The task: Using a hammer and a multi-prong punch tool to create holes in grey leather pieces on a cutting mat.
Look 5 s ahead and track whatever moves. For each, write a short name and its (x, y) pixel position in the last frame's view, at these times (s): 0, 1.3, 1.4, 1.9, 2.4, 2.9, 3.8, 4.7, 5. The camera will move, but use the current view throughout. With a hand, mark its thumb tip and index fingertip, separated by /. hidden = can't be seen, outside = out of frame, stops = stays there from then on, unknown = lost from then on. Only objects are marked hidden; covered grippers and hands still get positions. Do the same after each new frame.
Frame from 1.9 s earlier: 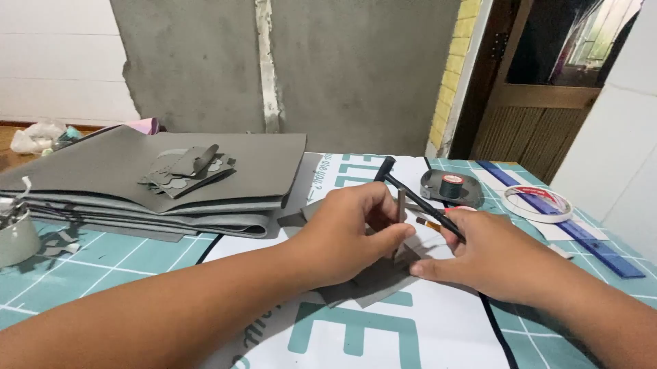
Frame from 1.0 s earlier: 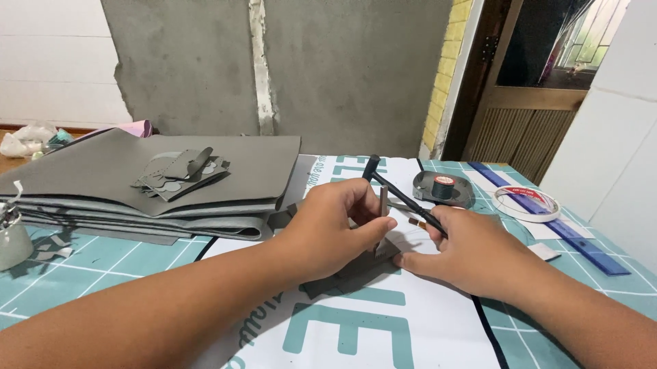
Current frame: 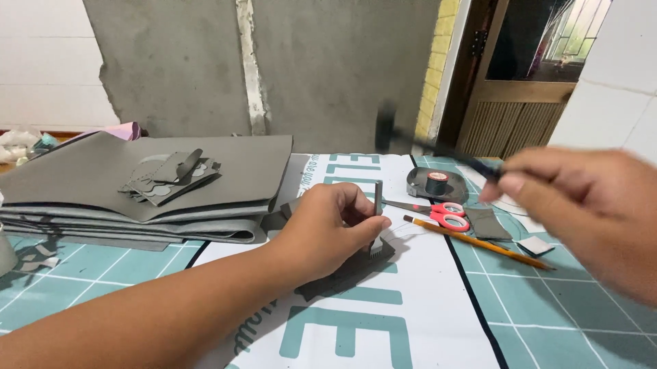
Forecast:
small black hammer: (447, 153) (630, 27) (452, 192) hidden hidden hidden (628, 41) (452, 187) (511, 142)
right hand: (509, 179)/(480, 204) (642, 113)/(570, 129) (503, 213)/(506, 257) (535, 191)/(513, 233) (534, 196)/(518, 244) (535, 200)/(519, 244) (631, 99)/(577, 156) (534, 194)/(528, 251) (596, 142)/(576, 162)

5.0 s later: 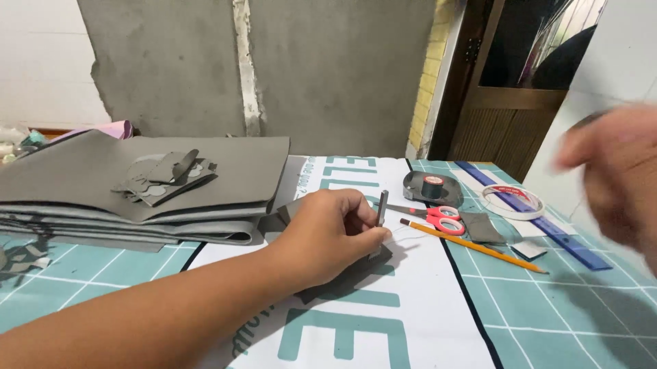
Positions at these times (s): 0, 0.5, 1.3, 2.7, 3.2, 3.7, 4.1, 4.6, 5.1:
small black hammer: (505, 148) (632, 52) (448, 185) (405, 232) stops
metal multi-prong punch: (380, 221) (380, 221) (380, 223) (377, 222) (382, 227) (393, 228) (391, 228) (390, 226) (395, 202)
small stack of grey leather pieces: (354, 271) (354, 271) (354, 271) (354, 271) (354, 271) (355, 258) (355, 253) (359, 252) (377, 241)
left hand: (385, 233)/(366, 238) (385, 232)/(365, 237) (385, 234)/(365, 239) (383, 234)/(365, 240) (373, 226)/(353, 236) (367, 302)/(361, 215) (364, 287)/(369, 228) (384, 289)/(374, 247) (368, 244)/(346, 246)
right hand: (587, 148)/(567, 167) (594, 127)/(572, 166) (555, 210)/(518, 243) (394, 216)/(371, 194) (375, 211)/(377, 222) (391, 209)/(390, 219) (387, 211)/(383, 218) (384, 203)/(383, 212) (394, 178)/(389, 188)

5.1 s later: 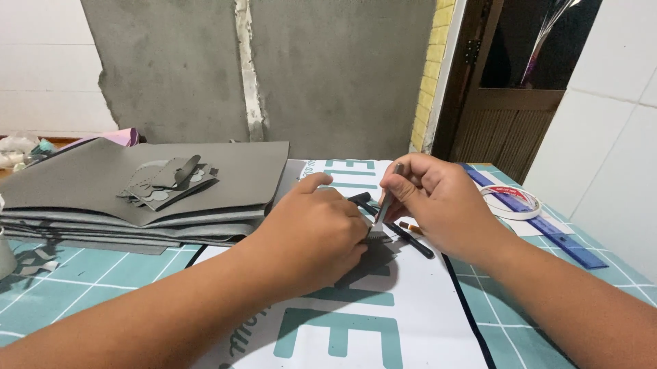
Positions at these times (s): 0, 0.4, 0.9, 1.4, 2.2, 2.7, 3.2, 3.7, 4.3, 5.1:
metal multi-prong punch: (386, 202) (388, 200) (397, 196) (378, 220) (373, 228) (374, 225) (376, 216) (366, 221) (366, 222) (366, 234)
small stack of grey leather pieces: (369, 240) (379, 242) (371, 235) (363, 258) (355, 265) (331, 271) stops
left hand: (361, 243)/(339, 246) (348, 224)/(341, 246) (368, 223)/(345, 230) (357, 255)/(343, 242) (360, 235)/(339, 240) (356, 229)/(373, 206) (379, 242)/(383, 190) (368, 244)/(349, 234) (367, 245)/(349, 238) (359, 261)/(365, 253)
right hand: (384, 178)/(380, 189) (385, 173)/(381, 185) (399, 163)/(393, 180) (372, 190)/(372, 203) (364, 211)/(375, 226) (366, 207)/(371, 222) (363, 209)/(376, 225) (359, 211)/(360, 225) (360, 215)/(352, 220) (364, 227)/(362, 235)

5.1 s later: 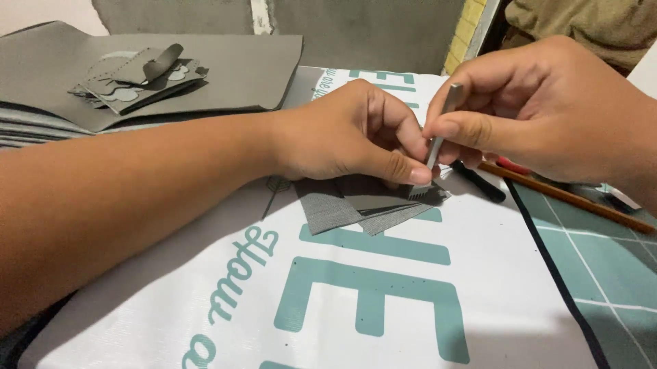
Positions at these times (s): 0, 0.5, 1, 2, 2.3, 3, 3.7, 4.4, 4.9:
small black hammer: (460, 170) (460, 170) (460, 170) (460, 170) (455, 149) (525, 170) outside outside (560, 87)
left hand: (423, 182)/(429, 171) (438, 143)/(442, 132) (444, 170)/(450, 140) (438, 172)/(417, 166) (436, 171)/(417, 168) (441, 166)/(412, 169) (443, 162)/(404, 165) (439, 168)/(399, 167) (435, 170)/(398, 168)
right hand: (434, 132)/(426, 146) (435, 135)/(427, 156) (434, 134)/(417, 149) (521, 166)/(563, 206) (489, 173)/(484, 185) (611, 192)/(631, 217) outside outside outside

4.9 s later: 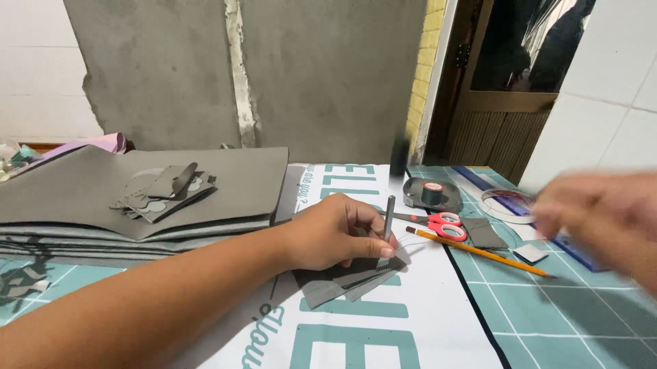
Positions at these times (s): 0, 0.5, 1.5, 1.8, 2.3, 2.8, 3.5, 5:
small black hammer: (467, 184) (466, 202) (467, 189) (469, 183) (475, 150) (476, 168) (455, 225) hidden
left hand: (393, 250)/(369, 250) (392, 253)/(369, 252) (390, 252)/(367, 253) (392, 251)/(372, 254) (392, 253)/(377, 253) (395, 253)/(372, 254) (395, 251)/(380, 257) (390, 251)/(364, 253)
right hand: (552, 192)/(555, 226) (563, 206)/(582, 238) (573, 186)/(566, 210) (551, 187)/(563, 225) (552, 225)/(579, 258) (536, 224)/(547, 270) (519, 241)/(534, 284) (407, 230)/(399, 231)

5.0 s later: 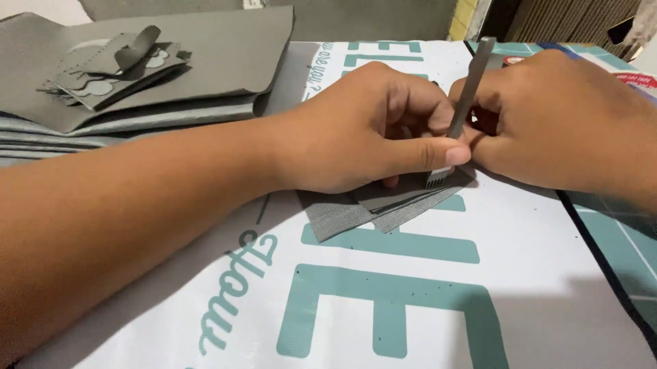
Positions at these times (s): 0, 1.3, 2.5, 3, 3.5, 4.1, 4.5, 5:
metal multi-prong punch: (461, 113) (451, 138) (461, 120) (470, 131) (458, 138) (457, 122) (481, 102) (484, 99)
small stack of grey leather pieces: (382, 200) (382, 200) (398, 181) (403, 189) (400, 179) (393, 177) (421, 163) (410, 172)
left hand: (465, 156)/(417, 160) (456, 183)/(404, 174) (440, 229)/(419, 182) (472, 234)/(430, 186) (444, 190)/(424, 175) (451, 232)/(426, 169) (472, 211)/(461, 140) (458, 232)/(452, 144)
right hand: (476, 132)/(459, 135) (432, 105)/(434, 140) (445, 103)/(451, 137) (452, 106)/(453, 151) (444, 110)/(447, 148) (435, 105)/(447, 144) (465, 85)/(469, 118) (476, 62)/(459, 114)

